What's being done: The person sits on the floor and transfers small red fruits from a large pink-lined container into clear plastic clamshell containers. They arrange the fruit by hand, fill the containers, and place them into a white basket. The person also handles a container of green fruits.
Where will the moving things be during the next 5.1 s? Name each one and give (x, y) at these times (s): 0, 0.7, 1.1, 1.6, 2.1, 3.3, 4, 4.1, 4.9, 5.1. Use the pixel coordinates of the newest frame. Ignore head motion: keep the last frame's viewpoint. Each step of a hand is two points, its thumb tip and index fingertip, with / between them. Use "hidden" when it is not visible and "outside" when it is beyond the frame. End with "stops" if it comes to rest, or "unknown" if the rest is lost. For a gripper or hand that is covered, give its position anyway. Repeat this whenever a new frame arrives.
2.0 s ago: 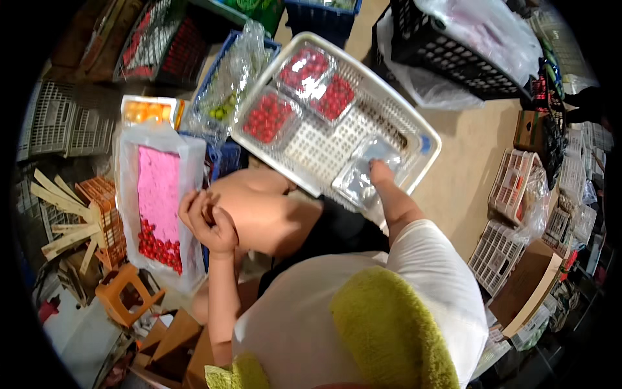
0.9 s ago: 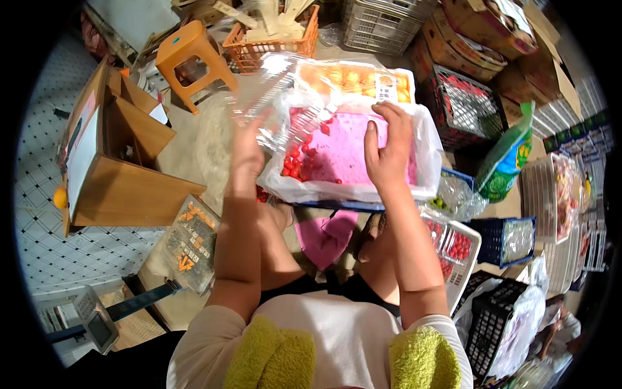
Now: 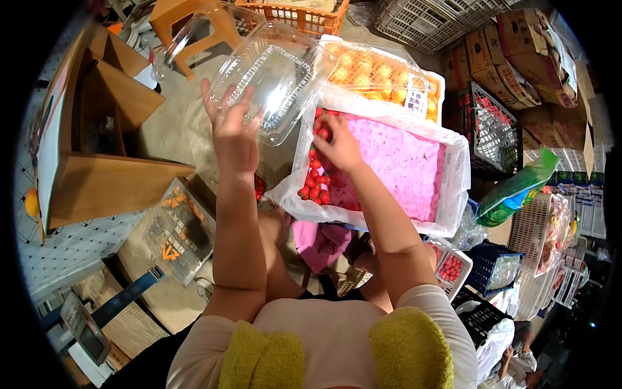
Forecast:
clear plastic clamshell container: (269, 81) (301, 107) (299, 104) (296, 97) (303, 110) (321, 116) (327, 128) (337, 133) (327, 130) (337, 127)
first handful of cherry tomatoes: (324, 130) (365, 121) (319, 113) (317, 107) (319, 117) hidden hidden hidden hidden hidden
second handful of cherry tomatoes: hidden (318, 182) (318, 182) (316, 185) (364, 180) hidden hidden hidden hidden hidden
third handful of cherry tomatoes: hidden hidden hidden hidden (319, 186) (319, 181) (408, 156) (383, 147) hidden hidden
left hand: (245, 105)/(209, 82) (278, 106)/(258, 80) (273, 110)/(254, 81) (265, 108)/(243, 78) (273, 109)/(253, 77) (292, 102)/(284, 75) (302, 106)/(294, 82) (309, 108)/(301, 83) (295, 104)/(306, 96) (305, 104)/(310, 89)
right hand: (315, 139)/(322, 119) (353, 119)/(352, 110) (347, 150)/(358, 140) (309, 195)/(318, 177) (365, 155)/(359, 156) (310, 194)/(317, 173) (382, 158)/(383, 140) (368, 153)/(368, 127) (467, 220)/(461, 220) (415, 290)/(415, 292)

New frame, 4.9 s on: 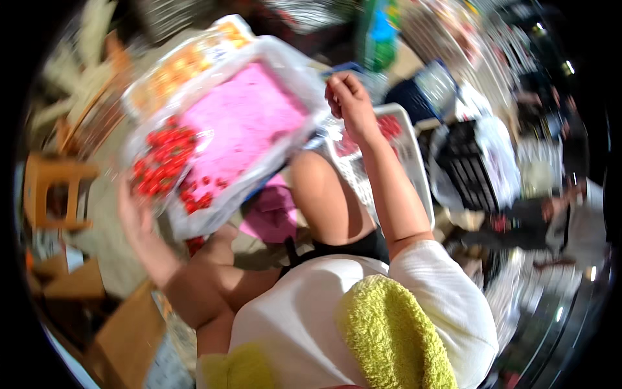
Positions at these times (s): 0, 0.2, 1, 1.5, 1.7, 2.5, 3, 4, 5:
clear plastic clamshell container: (163, 160) (167, 151) (186, 151) (118, 170) (117, 173) (129, 170) (135, 169) (131, 169) (145, 163)
fourth handful of cherry tomatoes: hidden hidden hidden (201, 193) (196, 193) (204, 197) (185, 130) hidden hidden
fifth handful of cherry tomatoes: hidden hidden hidden hidden hidden hidden hidden (228, 186) (148, 129)
left hand: (126, 174)/(130, 159) (128, 168)/(127, 153) (147, 158)/(137, 138) (100, 201)/(90, 198) (97, 206)/(88, 204) (105, 194)/(94, 189) (111, 188)/(97, 182) (105, 195)/(95, 189) (116, 182)/(106, 174)
right hand: (330, 91)/(328, 96) (379, 179)/(382, 180) (257, 107)/(251, 96) (205, 185)/(193, 165) (199, 206)/(181, 181) (208, 213)/(206, 203) (184, 144)/(179, 130) (231, 198)/(226, 195) (155, 108)/(154, 100)

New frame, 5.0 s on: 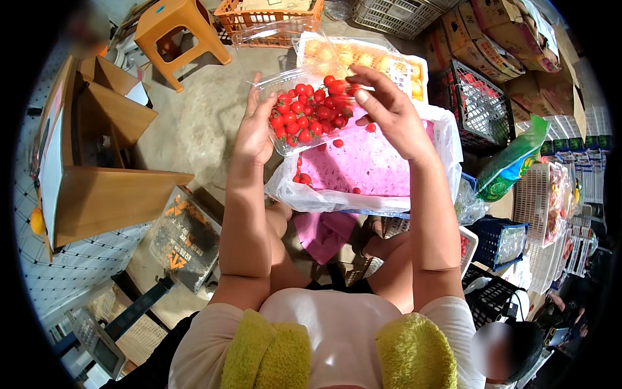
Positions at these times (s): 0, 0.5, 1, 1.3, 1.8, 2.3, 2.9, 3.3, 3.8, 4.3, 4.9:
clear plastic clamshell container: (306, 107) (297, 99) (285, 90) (285, 90) (257, 85) (241, 88) (273, 91) (295, 102) (266, 87) (274, 91) (275, 90)
red cherry tomato: (370, 127) (370, 127) (364, 127) (358, 133) (268, 159) hidden hidden hidden hidden hidden hidden
seventh handful of cherry tomatoes: hidden hidden hidden hidden hidden hidden hidden hidden (330, 112) (314, 120) (313, 123)
left hand: (272, 94)/(261, 76) (256, 92)/(246, 76) (244, 90)/(234, 76) (241, 89)/(232, 75) (213, 96)/(200, 82) (199, 103)/(186, 89) (232, 91)/(221, 76) (253, 92)/(247, 74) (224, 92)/(215, 81) (231, 95)/(221, 79) (233, 93)/(226, 80)
right hand: (371, 87)/(367, 78) (360, 174)/(358, 167) (370, 130)/(369, 126) (358, 138)/(358, 127) (274, 160)/(269, 156) (347, 132)/(355, 118) (346, 132)/(350, 122) (343, 70)/(352, 52) (322, 121)/(339, 105) (308, 124)/(315, 104) (307, 127)/(309, 110)

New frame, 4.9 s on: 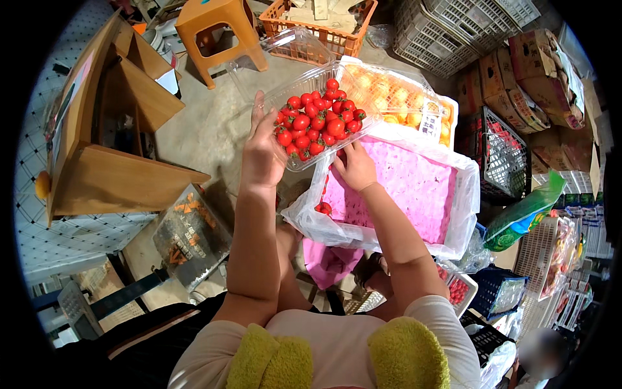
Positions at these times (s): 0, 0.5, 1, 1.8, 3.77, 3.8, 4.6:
clear plastic clamshell container: (315, 117) (313, 119) (354, 145) (327, 127) stops
seventh handful of cherry tomatoes: (342, 153) (395, 148) hidden hidden hidden hidden hidden
left hand: (272, 111)/(266, 94) (275, 112)/(268, 95) (318, 122)/(315, 100) (287, 114)/(283, 93) (281, 112)/(276, 94) (280, 112)/(276, 94) (282, 111)/(281, 94)
right hand: (335, 156)/(340, 139) (385, 151)/(387, 145) (424, 123)/(418, 105) (335, 179)/(337, 159) (329, 171)/(337, 143) (329, 172)/(338, 144) (324, 176)/(335, 162)

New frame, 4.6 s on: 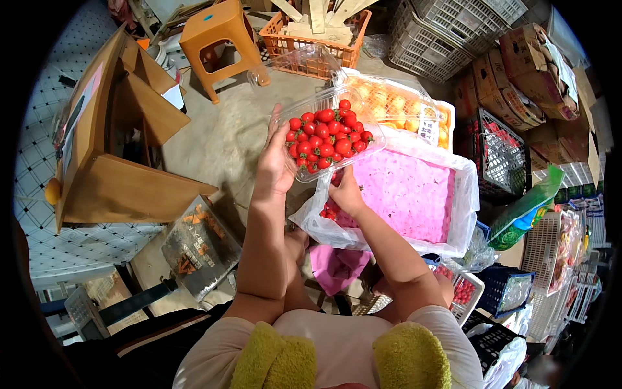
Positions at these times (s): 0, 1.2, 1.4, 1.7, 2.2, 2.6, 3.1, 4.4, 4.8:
clear plastic clamshell container: (326, 134) (347, 145) (348, 145) (337, 138) (331, 135) (272, 120) (269, 121) (298, 116) (304, 119)
eighth handful of cherry tomatoes: (335, 180) (374, 128) hidden hidden hidden hidden hidden hidden hidden
red cherry tomato: hidden hidden hidden hidden (328, 152) (307, 194) hidden hidden hidden
ninth handful of cherry tomatoes: hidden hidden hidden hidden hidden hidden (331, 214) (332, 214) (372, 194)
left hand: (285, 122)/(284, 107) (311, 126)/(310, 110) (313, 126)/(312, 110) (309, 123)/(304, 108) (295, 119)/(294, 102) (225, 125)/(236, 109) (222, 123)/(236, 108) (251, 121)/(270, 108) (255, 118)/(265, 105)
right hand: (327, 184)/(336, 169) (382, 143)/(381, 119) (361, 161)/(355, 146) (353, 163)/(346, 153) (337, 155)/(326, 141) (309, 199)/(307, 185) (352, 206)/(348, 192) (326, 218)/(323, 215) (373, 192)/(368, 185)

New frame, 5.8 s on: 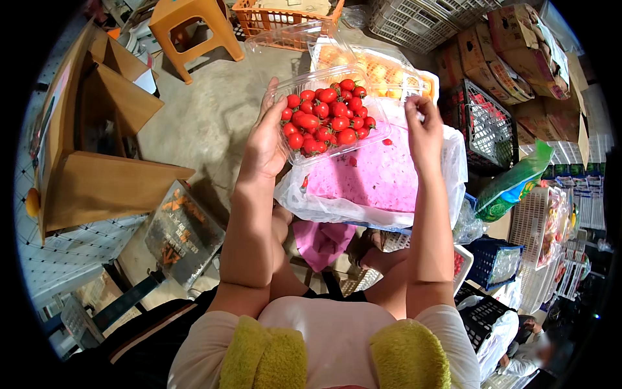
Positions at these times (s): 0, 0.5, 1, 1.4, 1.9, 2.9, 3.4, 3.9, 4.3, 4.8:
clear plastic clamshell container: (326, 115) (293, 95) (279, 93) (290, 93) (322, 114) (415, 273) (416, 270) (419, 277) stops
tenth handful of cherry tomatoes: hidden hidden (306, 182) (306, 180) (423, 139) hidden hidden hidden hidden hidden
left hand: (281, 98)/(279, 82) (248, 93)/(243, 80) (233, 93)/(237, 79) (240, 92)/(243, 77) (278, 96)/(279, 80) (416, 243)/(419, 225) (404, 259)/(411, 221) (400, 283)/(407, 275) (417, 290)/(438, 272) (410, 288)/(434, 268)
right hand: (397, 111)/(403, 104) (352, 132)/(353, 126) (314, 176)/(317, 165) (301, 189)/(304, 178) (397, 141)/(408, 132) (463, 277)/(450, 254) (452, 273)/(446, 254) (452, 275)/(448, 257) (454, 278)/(448, 259) (449, 272)/(453, 254)

